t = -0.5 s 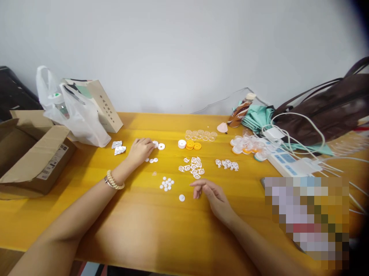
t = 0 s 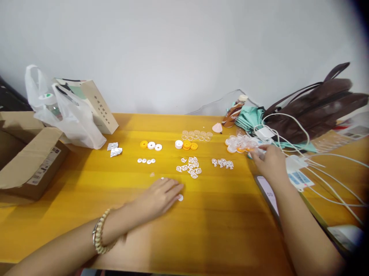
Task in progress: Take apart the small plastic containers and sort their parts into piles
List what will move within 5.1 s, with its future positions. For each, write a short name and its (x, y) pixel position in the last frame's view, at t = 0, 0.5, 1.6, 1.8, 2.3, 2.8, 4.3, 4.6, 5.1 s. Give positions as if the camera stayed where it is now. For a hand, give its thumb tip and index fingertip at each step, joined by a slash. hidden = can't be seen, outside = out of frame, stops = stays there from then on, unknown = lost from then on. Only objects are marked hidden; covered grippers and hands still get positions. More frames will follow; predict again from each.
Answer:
small white round plug: (180, 198) hidden (152, 161) stops
teal round container base: (253, 155) (255, 154) (187, 189) (184, 194) (179, 206) (187, 202) (186, 201) (186, 200) (183, 201)
clear plastic cap: hidden hidden (195, 184) (193, 188) (190, 202) (187, 191) (189, 192) (192, 194) (188, 191)
white round container lid: hidden hidden (190, 187) (187, 192) (182, 205) (186, 199) (186, 198) (187, 198) (184, 198)
left hand: (178, 196)/(184, 186) (179, 205)/(187, 207) (149, 163)/(148, 162) (185, 205)/(182, 188) (188, 211)/(185, 209) (189, 201)/(193, 198) (190, 207)/(192, 200) (191, 207)/(193, 202) (185, 206)/(177, 183)
right hand: (251, 151)/(257, 147) (249, 150)/(256, 146) (188, 186)/(194, 183) (185, 192)/(193, 188) (186, 205)/(187, 203) (189, 197)/(189, 182) (189, 196)/(190, 176) (187, 199)/(187, 188) (184, 210)/(184, 198)

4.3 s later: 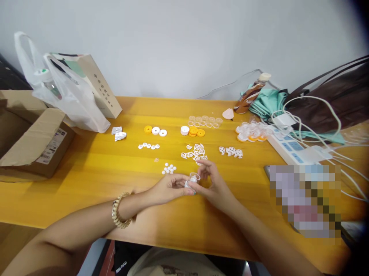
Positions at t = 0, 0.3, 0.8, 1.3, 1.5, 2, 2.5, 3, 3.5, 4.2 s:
teal round container base: (190, 186) (190, 186) (187, 186) (190, 189) (189, 189) (191, 185) (191, 181) (191, 179) (187, 191) (183, 193)
clear plastic cap: (194, 178) (197, 180) (193, 177) (191, 183) (191, 183) (185, 166) (183, 118) stops
white round container lid: (191, 184) (192, 184) (188, 184) (190, 188) (189, 188) (191, 183) (191, 180) (191, 177) (187, 190) (183, 190)
white plastic insert: hidden hidden (191, 179) (190, 183) (189, 184) (190, 179) (190, 176) (191, 173) (186, 187) (176, 161)
left hand: (194, 192)/(196, 186) (195, 193)/(197, 188) (189, 191)/(181, 169) (191, 190)/(202, 176) (193, 197)/(207, 178) (194, 170)/(187, 165) (182, 120)/(184, 112) (182, 124)/(182, 116) (187, 186)/(196, 189) (176, 161)/(179, 154)
right hand: (194, 182)/(196, 163) (192, 185)/(192, 174) (188, 195)/(188, 184) (187, 199)/(186, 185) (188, 198)/(185, 182) (187, 193)/(189, 180) (188, 189)/(188, 176) (189, 186)/(187, 172) (185, 197)/(185, 189) (185, 196)/(178, 185)

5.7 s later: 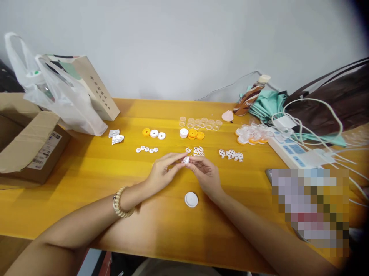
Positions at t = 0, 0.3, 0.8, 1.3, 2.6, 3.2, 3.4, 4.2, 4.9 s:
white plastic insert: (186, 160) (185, 164) (186, 171) (186, 173) (173, 153) (175, 156) (177, 158) (188, 168) (189, 171)
left hand: (183, 165)/(189, 155) (183, 169)/(190, 159) (181, 174)/(188, 170) (181, 174)/(189, 172) (175, 158)/(173, 152) (177, 160)/(180, 153) (177, 161)/(181, 152) (185, 170)/(184, 164) (187, 169)/(188, 169)
right hand: (188, 165)/(188, 160) (188, 168)/(188, 164) (188, 169)/(186, 172) (188, 171)/(185, 173) (199, 161)/(195, 163) (194, 159)/(193, 160) (194, 160)/(192, 160) (192, 170)/(189, 170) (193, 167)/(190, 170)

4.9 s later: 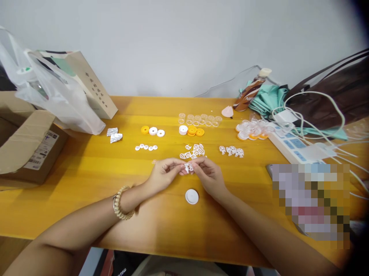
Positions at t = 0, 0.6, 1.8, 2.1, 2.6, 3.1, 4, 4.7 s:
white plastic insert: (189, 168) (188, 163) (184, 159) (180, 157) (185, 159) (202, 150) hidden hidden
left hand: (187, 166)/(187, 166) (185, 171)/(187, 158) (184, 165)/(181, 157) (180, 160)/(177, 152) (184, 164)/(181, 157) (186, 169)/(185, 161) (182, 168)/(186, 165) (192, 190)/(196, 178)
right hand: (193, 164)/(190, 167) (189, 165)/(189, 161) (210, 152)/(210, 155) (192, 155)/(191, 156) (191, 162)/(189, 157) (206, 148)/(207, 148) (227, 142)/(232, 141) (226, 146)/(226, 141)

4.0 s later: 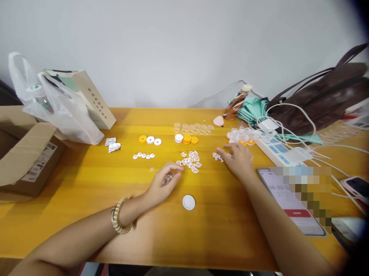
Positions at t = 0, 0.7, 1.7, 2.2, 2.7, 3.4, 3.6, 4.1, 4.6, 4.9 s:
teal round container base: (189, 204) (189, 204) (185, 177) (184, 177) (181, 178) stops
white round container lid: (189, 202) (189, 202) (176, 165) (174, 157) (196, 137) stops
pile of small white plastic clips: (218, 156) (223, 155) (229, 155) stops
left hand: (179, 174)/(182, 171) (188, 194)/(192, 183) (179, 172)/(179, 159) (173, 162)/(176, 151) (195, 139)/(199, 136) (192, 160)/(195, 155) (179, 180)/(181, 178) (179, 181)/(177, 179) (161, 176)/(164, 174) (162, 178)/(164, 176)
right hand: (219, 149)/(223, 148) (218, 152)/(218, 148) (190, 171)/(182, 169) (188, 169)/(180, 170) (184, 186)/(178, 170) (183, 186)/(176, 171) (180, 187)/(175, 172) stops

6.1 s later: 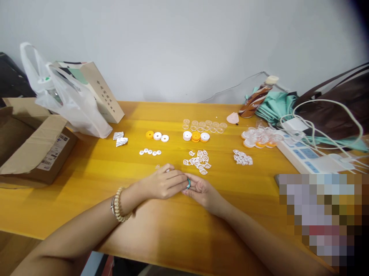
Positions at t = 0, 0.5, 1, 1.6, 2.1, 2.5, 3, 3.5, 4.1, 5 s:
left hand: (180, 185)/(186, 185) (177, 186)/(183, 184) (167, 174)/(171, 174) (181, 182)/(185, 181) (180, 184)/(184, 181) (177, 180)/(181, 176) (154, 167)/(157, 166) (156, 170)/(158, 168) (182, 193)/(187, 179) (183, 191)/(189, 176)

